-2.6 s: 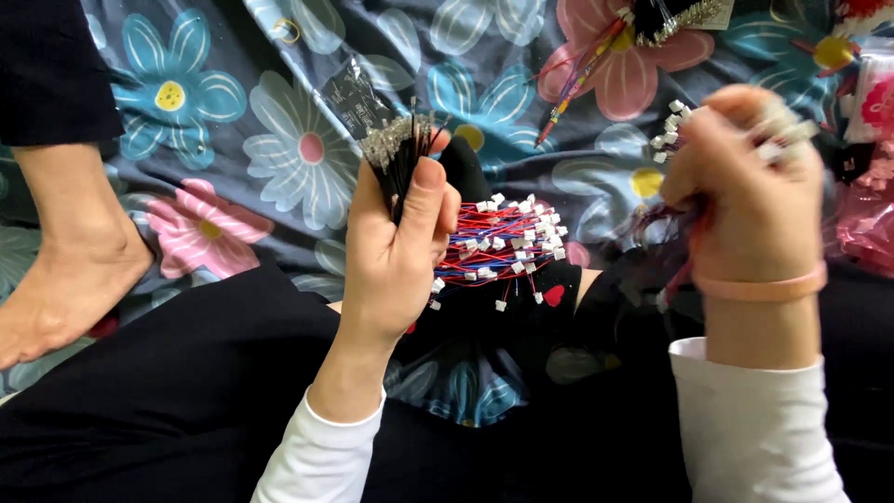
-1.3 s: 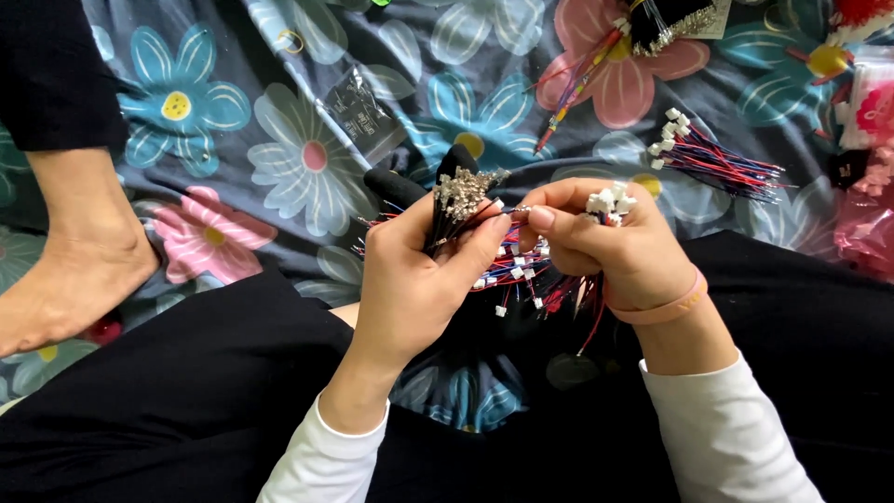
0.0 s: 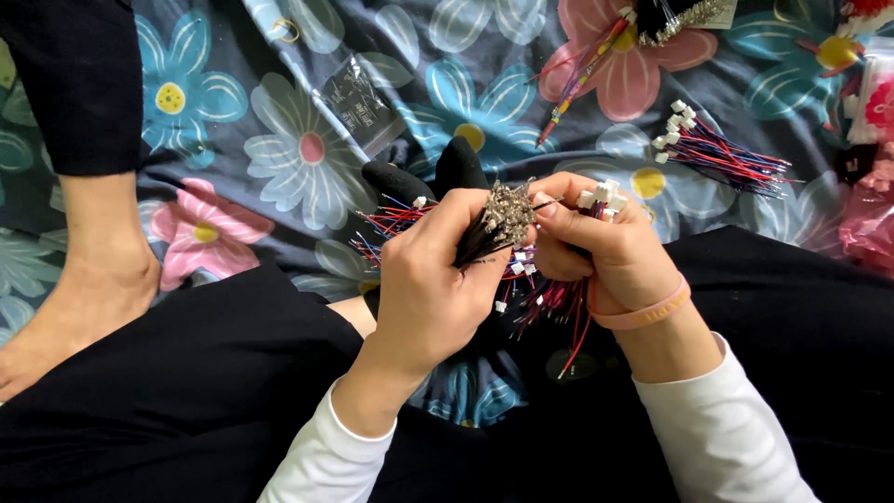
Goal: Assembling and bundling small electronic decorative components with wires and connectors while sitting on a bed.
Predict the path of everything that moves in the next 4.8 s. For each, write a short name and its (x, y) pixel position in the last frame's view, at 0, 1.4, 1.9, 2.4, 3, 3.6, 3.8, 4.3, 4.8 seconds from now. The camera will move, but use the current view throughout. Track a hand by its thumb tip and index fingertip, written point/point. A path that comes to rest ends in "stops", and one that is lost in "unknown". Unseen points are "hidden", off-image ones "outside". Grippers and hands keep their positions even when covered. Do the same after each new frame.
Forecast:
bundle of black wires with metal tips: (499, 224) (402, 163) (473, 209) (502, 260) (510, 257) (468, 213) (434, 194) (447, 197) (454, 196)
bunch of red and blue wires with white connectors: (587, 245) (548, 268) (606, 257) (610, 248) (607, 251) (669, 221) (735, 217) (578, 205) (569, 211)
left hand: (508, 235)/(501, 218) (441, 171)/(441, 172) (522, 243)/(510, 240) (504, 277)/(461, 295) (497, 273)/(454, 289) (500, 222)/(516, 216) (472, 197)/(501, 208) (482, 204)/(490, 167) (501, 224)/(494, 226)
right hand: (541, 209)/(531, 196) (520, 287)/(519, 261) (534, 261)/(529, 241) (552, 235)/(538, 228) (546, 240)/(531, 228) (645, 153)/(630, 175) (809, 110)/(799, 136) (533, 193)/(531, 190) (526, 212)/(530, 212)

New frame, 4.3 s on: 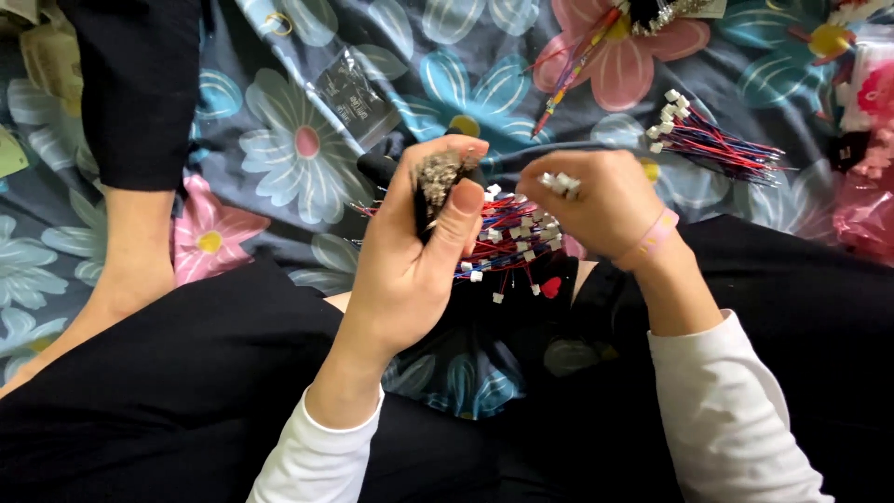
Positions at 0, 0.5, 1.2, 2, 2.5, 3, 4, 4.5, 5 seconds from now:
bundle of black wires with metal tips: (437, 184) (445, 185) (482, 223) (464, 201) (469, 204) (461, 199) (389, 163) (432, 179) (471, 202)
bunch of red and blue wires with white connectors: (570, 196) (561, 200) (601, 225) (586, 238) (590, 236) (588, 234) (720, 171) (584, 212) (621, 218)
left hand: (471, 190)/(480, 154) (492, 212)/(486, 214) (505, 239)/(468, 267) (478, 229)/(446, 257) (491, 224)/(475, 248) (493, 219)/(481, 240) (426, 173)/(447, 141) (484, 202)/(475, 221) (512, 235)/(505, 232)
right hand: (525, 184)/(524, 182) (519, 202)/(523, 203) (536, 205)/(528, 207) (517, 218)/(510, 213) (518, 216)/(511, 211) (515, 205)/(508, 204) (645, 129)/(687, 116) (537, 214)/(535, 213) (549, 190)/(547, 192)

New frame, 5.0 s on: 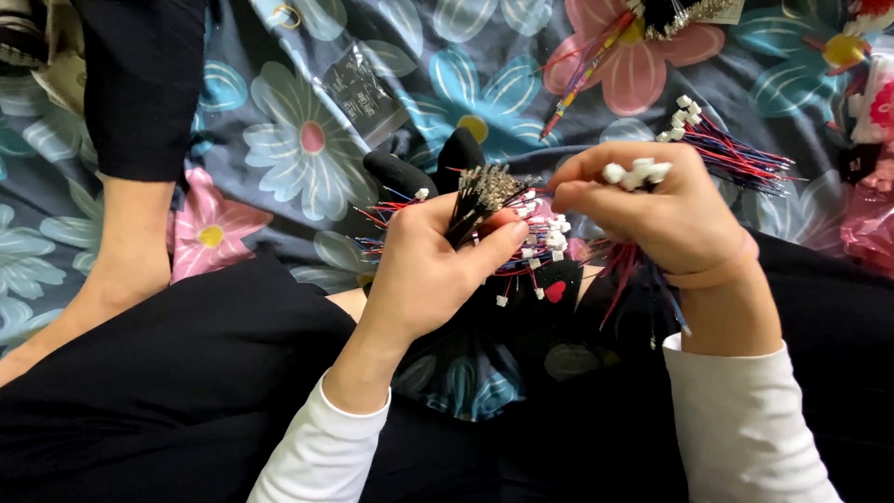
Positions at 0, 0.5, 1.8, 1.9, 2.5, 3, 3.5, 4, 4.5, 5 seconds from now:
bundle of black wires with metal tips: (481, 197) (494, 219) (487, 199) (486, 184) (419, 162) (439, 176) (458, 188) (487, 211) (480, 211) (487, 209)
bunch of red and blue wires with white connectors: (631, 217) (623, 234) (611, 240) (619, 232) (724, 183) (581, 210) (634, 223) (644, 232) (645, 233) (629, 242)
left hand: (521, 231)/(514, 228) (520, 240)/(466, 272) (523, 219)/(484, 261) (521, 207)/(526, 231) (453, 168)/(480, 152) (489, 194)/(487, 210) (511, 230)/(511, 230) (531, 232)/(515, 237) (527, 235)/(511, 247) (530, 240)/(514, 252)
right hand: (560, 186)/(557, 189) (556, 214)/(543, 218) (539, 208)/(534, 210) (549, 202)/(545, 191) (657, 134)/(666, 143) (550, 215)/(536, 206) (554, 206)/(538, 197) (567, 221)/(549, 208) (563, 224)/(548, 204) (545, 228)/(529, 215)

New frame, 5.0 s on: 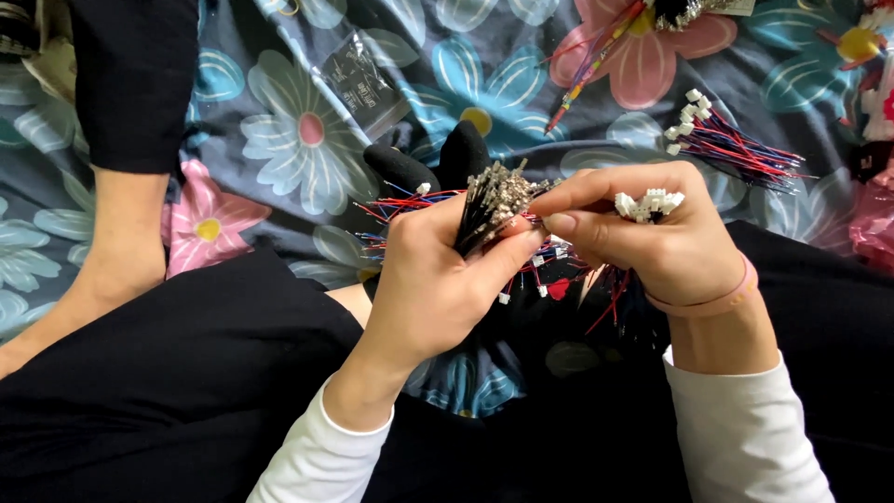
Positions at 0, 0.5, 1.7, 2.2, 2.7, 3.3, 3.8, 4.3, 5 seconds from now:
bundle of black wires with metal tips: (492, 203) (469, 195) (452, 175) (475, 205) (480, 208) (476, 200) (474, 190) (442, 169) (480, 194)
bunch of red and blue wires with white connectors: (637, 238) (636, 235) (562, 235) (616, 230) (626, 236) (614, 240) (616, 235) (683, 192) (631, 236)
left hand: (535, 235)/(519, 247) (528, 217)/(522, 218) (505, 207)/(501, 212) (521, 225)/(517, 227) (514, 227)/(465, 263) (512, 227)/(499, 254) (532, 209)/(534, 222) (472, 176)/(479, 180) (529, 230)/(523, 232)
right hand: (550, 222)/(534, 209) (555, 214)/(538, 200) (527, 236)/(522, 221) (542, 220)/(531, 210) (559, 213)/(544, 210) (539, 221)/(527, 213) (552, 206)/(541, 193) (627, 167)/(633, 161) (562, 201)/(554, 202)

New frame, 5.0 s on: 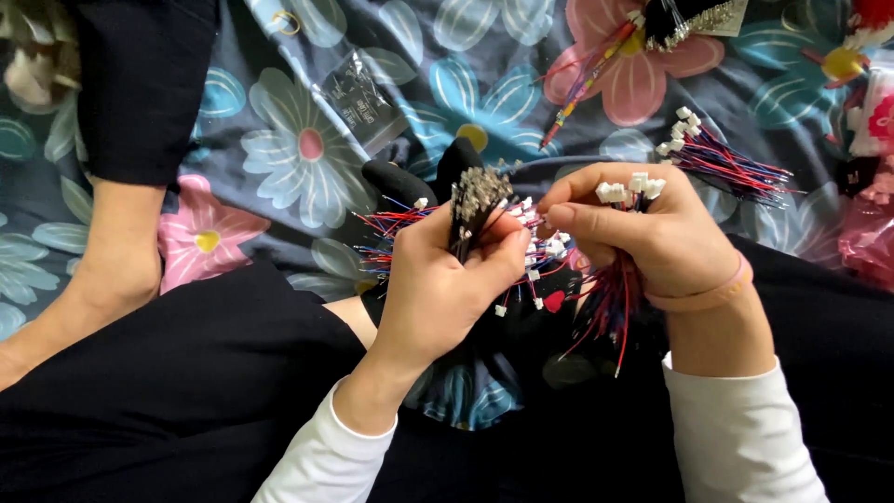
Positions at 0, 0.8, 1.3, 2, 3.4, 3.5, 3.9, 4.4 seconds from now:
bundle of black wires with metal tips: (475, 204) (497, 215) (409, 190) (600, 289) (571, 291) (537, 265) (565, 305) (447, 218)
bunch of red and blue wires with white connectors: (620, 245) (602, 250) (593, 249) (604, 215) (554, 226) (550, 222) (588, 238) (737, 119)
left hand: (522, 238)/(516, 241) (524, 241)/(514, 253) (450, 180)/(472, 199) (636, 339)/(611, 323) (611, 314)/(656, 244) (561, 293)/(631, 209) (532, 316)/(633, 258) (500, 213)/(524, 162)
right hand: (553, 211)/(546, 212) (544, 219)/(544, 225) (591, 169)/(594, 183) (646, 158)/(583, 102) (529, 230)/(492, 220) (491, 258)/(505, 250) (546, 236)/(549, 237) (738, 133)/(747, 125)

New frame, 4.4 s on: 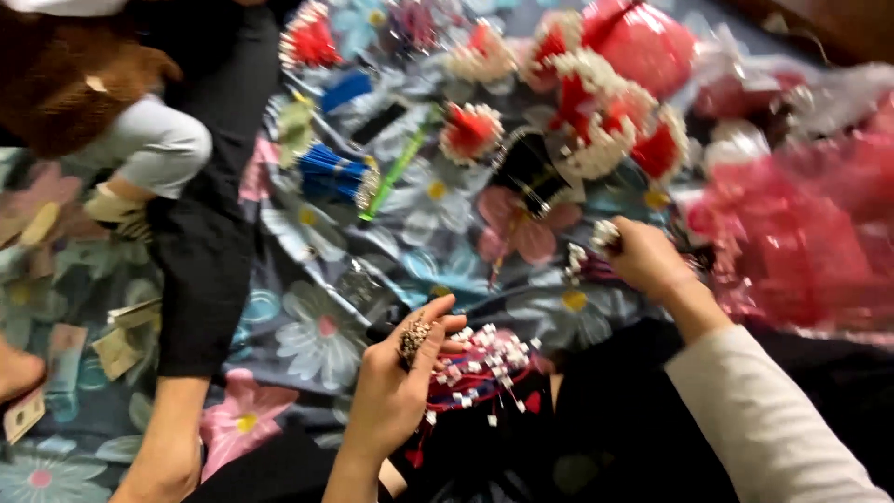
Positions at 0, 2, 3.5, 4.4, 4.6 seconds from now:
bundle of black wires with metal tips: (413, 341) outside (425, 355) (442, 363) (446, 367)
left hand: (441, 330)/(452, 300) outside (447, 358)/(440, 333) (473, 362)/(472, 369) (476, 363)/(474, 365)
right hand: (612, 252)/(616, 247) (520, 260)/(487, 230) (487, 361)/(469, 352) (500, 358)/(488, 350) (506, 355)/(497, 339)

